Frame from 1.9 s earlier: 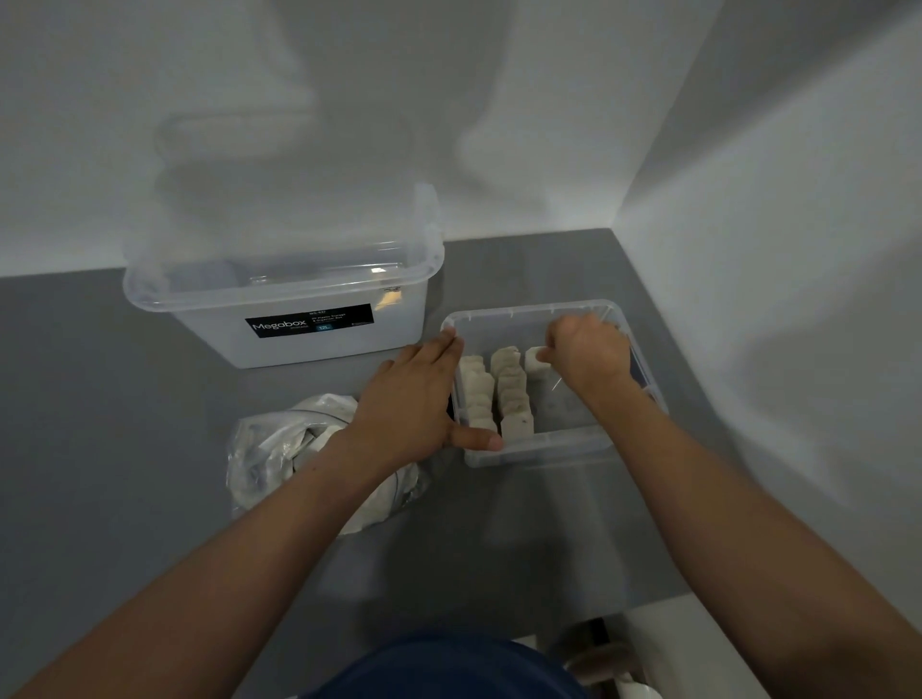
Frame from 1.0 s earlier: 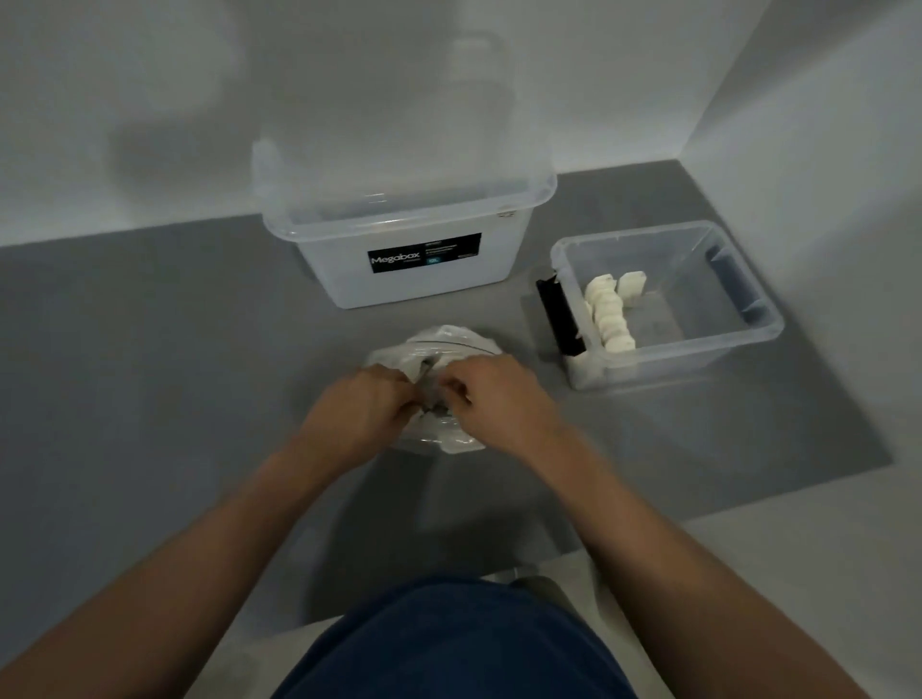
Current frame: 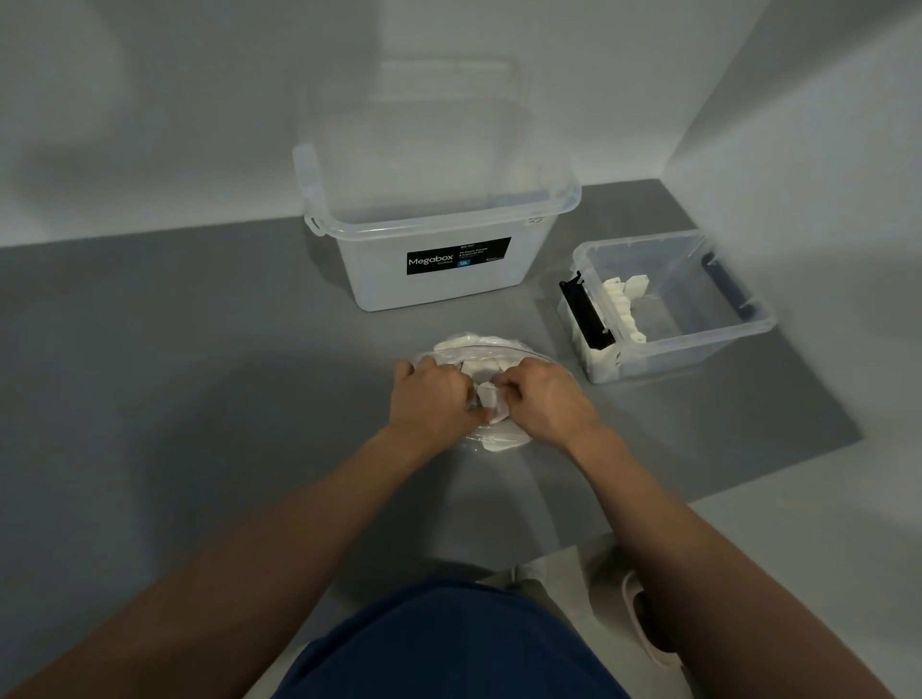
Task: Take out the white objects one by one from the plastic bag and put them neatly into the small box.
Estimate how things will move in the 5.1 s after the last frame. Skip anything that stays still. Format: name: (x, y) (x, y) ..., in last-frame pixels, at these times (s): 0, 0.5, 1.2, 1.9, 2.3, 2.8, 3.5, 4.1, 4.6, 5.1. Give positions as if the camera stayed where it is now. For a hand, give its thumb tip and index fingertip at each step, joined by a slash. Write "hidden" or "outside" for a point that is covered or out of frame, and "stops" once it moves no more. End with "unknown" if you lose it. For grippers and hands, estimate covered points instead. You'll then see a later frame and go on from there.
white sachet: hidden hidden hidden hidden (494, 387) (524, 363) (668, 295) (642, 297) (641, 301) (710, 289)
white sachet: hidden hidden hidden (507, 367) (491, 344) (495, 332) (603, 259) (600, 281) (605, 285) (648, 282)
left hand: (491, 400)/(462, 407) (473, 399)/(479, 381) (488, 379)/(483, 368) (490, 376)/(495, 370) (489, 352)/(485, 324) (485, 320)/(489, 317) (605, 246)/(608, 240) (607, 271)/(611, 263) (611, 272)/(613, 264) (654, 268)/(658, 262)
right hand: (507, 385)/(493, 384) (506, 385)/(496, 388) (542, 388)/(529, 380) (536, 388)/(530, 385) (498, 374)/(492, 371) (540, 354)/(534, 350) (680, 281)/(668, 281) (653, 284)/(638, 289) (653, 285)/(647, 287) (687, 265)/(671, 243)

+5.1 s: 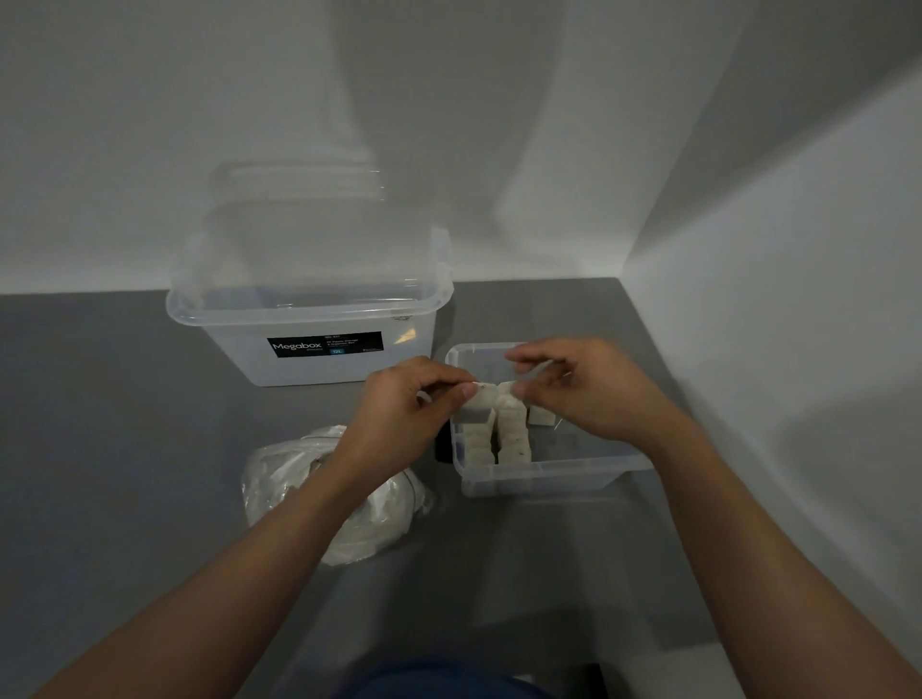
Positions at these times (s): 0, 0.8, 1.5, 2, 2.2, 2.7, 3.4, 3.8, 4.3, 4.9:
clear plastic bag of white sachets: (331, 494) (331, 494) (331, 494) (341, 492) (349, 495) (345, 495) (360, 494) (343, 494) (351, 490) (347, 498)
white sachet: (481, 398) (542, 411) (536, 412) stops
white sachet: hidden hidden hidden hidden hidden hidden hidden (310, 490) (276, 467) (253, 444)
left hand: (469, 386)/(477, 379) (507, 466)/(462, 368) (343, 436)/(342, 409) (301, 492)/(308, 486) (310, 475)/(317, 476) (318, 470)/(325, 471) (327, 464)/(337, 469) (314, 469)/(319, 467) (283, 454)/(283, 453) (269, 429)/(260, 433)
right hand: (513, 386)/(506, 359) (560, 407)/(559, 402) (512, 406)/(508, 398) (348, 494)/(347, 494) (364, 503)/(353, 496) (342, 512)/(352, 497) (361, 498)/(370, 498) (352, 496)/(344, 499) (317, 508)/(306, 497) (309, 454)/(304, 443)

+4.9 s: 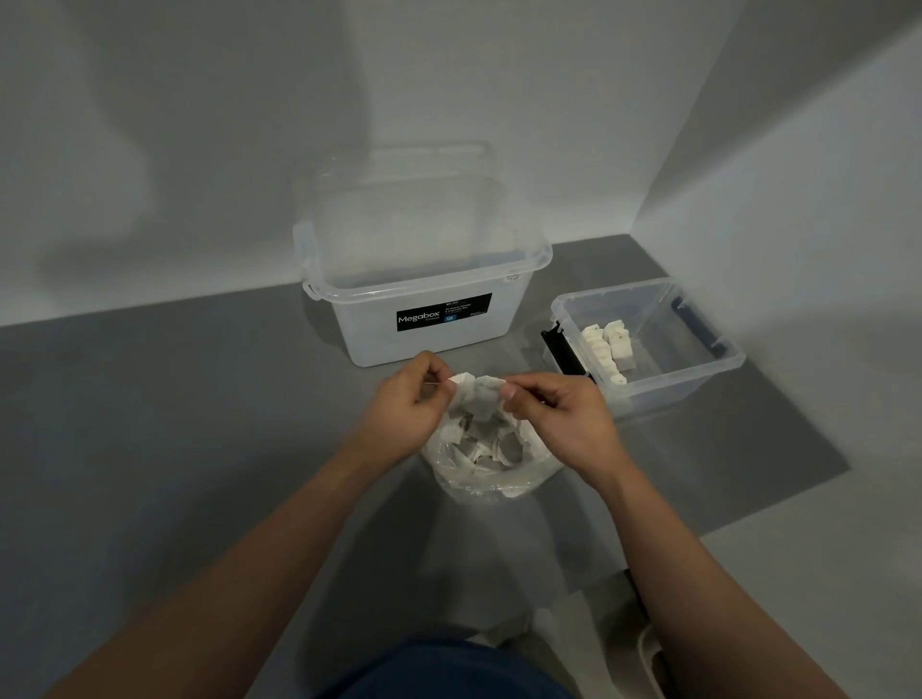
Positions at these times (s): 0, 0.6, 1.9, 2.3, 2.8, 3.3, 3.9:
white sachet: (488, 395) (518, 379) (625, 357) (682, 340) hidden hidden hidden
white sachet: (461, 391) (496, 379) (604, 320) (647, 328) (644, 354) (634, 367) (633, 362)
left hand: (450, 383)/(448, 386) (496, 375)/(490, 376) (595, 314)/(594, 313) (644, 316)/(640, 315) (637, 375)/(571, 310) (636, 386)/(571, 311) (479, 431)/(479, 416)
right hand: (506, 393)/(497, 385) (536, 372)/(527, 364) (633, 338)/(621, 335) (651, 313)/(638, 305) (651, 341)/(645, 348) (639, 349)/(635, 353) (582, 375)/(574, 363)

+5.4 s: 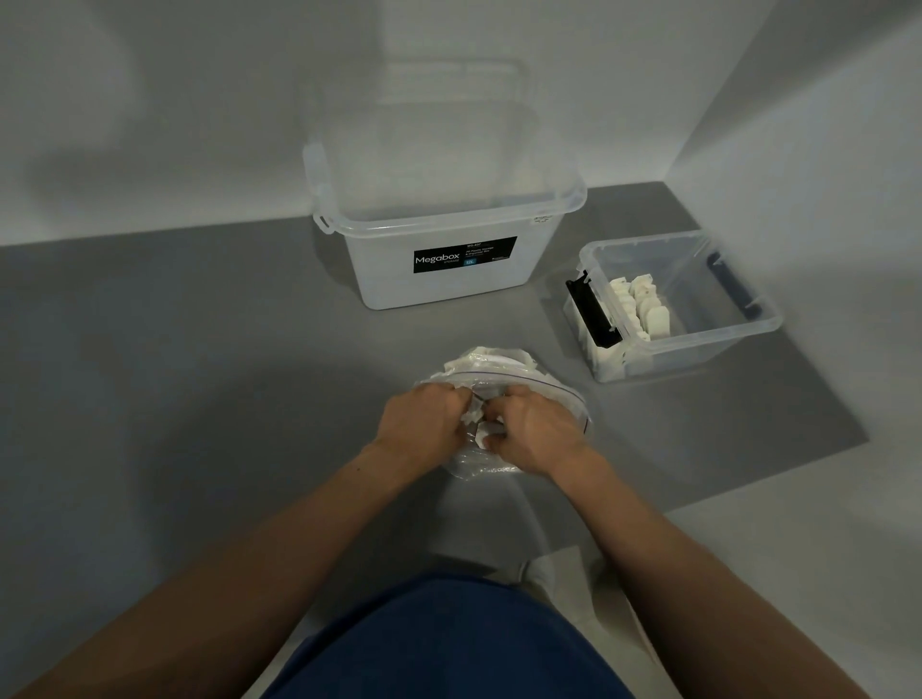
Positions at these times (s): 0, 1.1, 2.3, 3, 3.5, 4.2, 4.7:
white sachet: hidden (524, 382) (531, 335) (563, 295) (706, 257) (678, 323) (718, 315)
white sachet: hidden (473, 363) (489, 328) (540, 343) (612, 314) (640, 274) (659, 284)
left hand: (463, 418)/(464, 405) (460, 377)/(461, 359) (481, 307)/(491, 305) (544, 327)/(553, 316) (624, 293)/(635, 285) (654, 251)/(653, 251) (671, 264)/(669, 264)
right hand: (481, 437)/(486, 422) (508, 393)/(507, 358) (539, 330)/(540, 313) (570, 313)/(574, 297) (714, 245)/(707, 241) (682, 308)/(673, 311) (694, 258)/(679, 247)

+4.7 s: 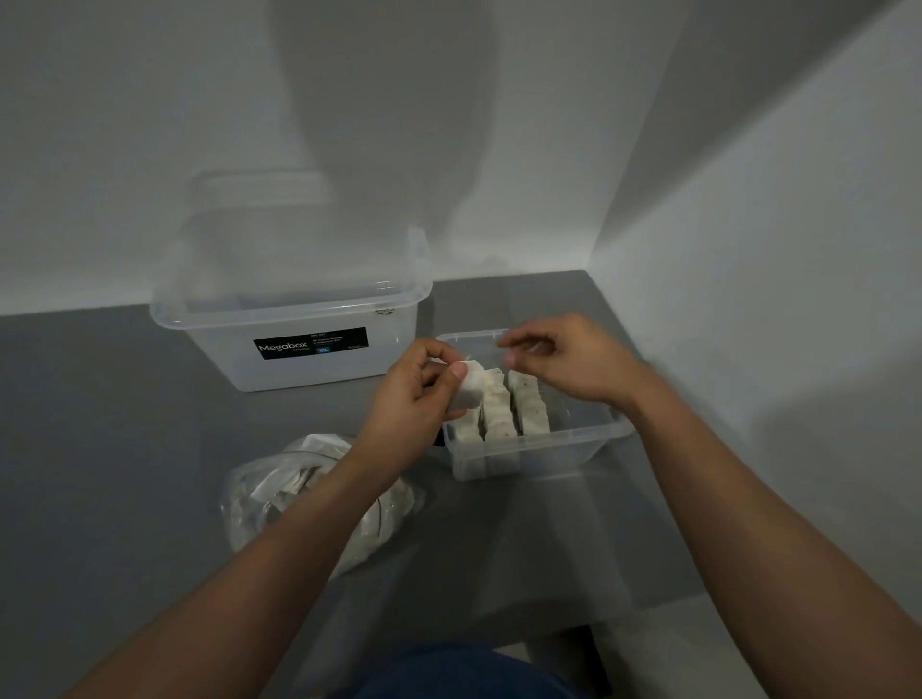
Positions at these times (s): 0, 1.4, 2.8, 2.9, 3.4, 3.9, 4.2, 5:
clear plastic bag of white sachets: (317, 502) (317, 502) (321, 481) (325, 480) (322, 476) stops
white sachet: (468, 383) (535, 423) (522, 426) stops
white sachet: hidden hidden hidden hidden hidden (297, 438) (300, 443) (332, 391)
white sachet: hidden hidden hidden hidden hidden (258, 450) (250, 449) (279, 389)
left hand: (460, 365)/(459, 365) (469, 445)/(480, 429) (284, 473)/(291, 458) (286, 466)/(286, 452) (281, 452)/(288, 450) (279, 456)/(293, 450) (280, 458)/(279, 452) (312, 415)/(324, 398)
right hand: (503, 358)/(497, 345) (539, 408)/(533, 399) (316, 470)/(313, 463) (312, 477)/(309, 457) (310, 463)/(304, 437) (299, 446)/(299, 428) (293, 442)/(288, 430) (328, 411)/(343, 404)

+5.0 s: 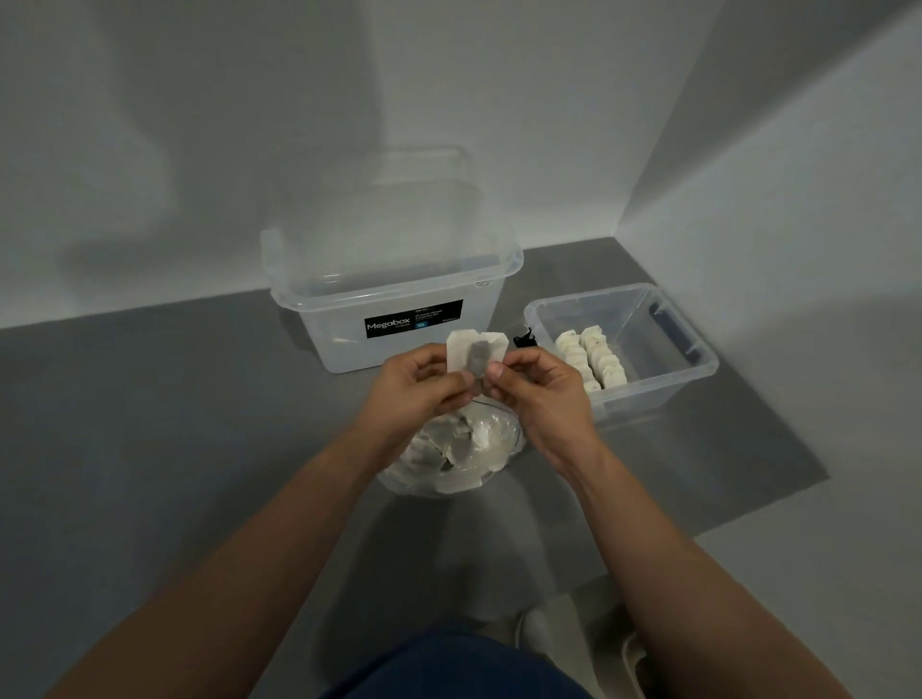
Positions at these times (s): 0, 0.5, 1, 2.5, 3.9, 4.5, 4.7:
white sachet: (488, 353) (582, 334) (635, 366) (622, 388) stops
white sachet: (462, 352) (553, 327) (573, 329) (634, 336) (614, 336) stops
left hand: (470, 377)/(472, 362) (564, 347)/(563, 332) (583, 348)/(582, 337) (613, 390)/(605, 379) (413, 444)/(403, 450) (405, 450)/(401, 441) (410, 438)/(403, 439)
right hand: (488, 371)/(497, 365) (593, 325)/(589, 322) (642, 354)/(640, 355) (639, 314)/(634, 321) (465, 397)/(452, 391) (449, 431)/(439, 430) (461, 452)/(439, 460)

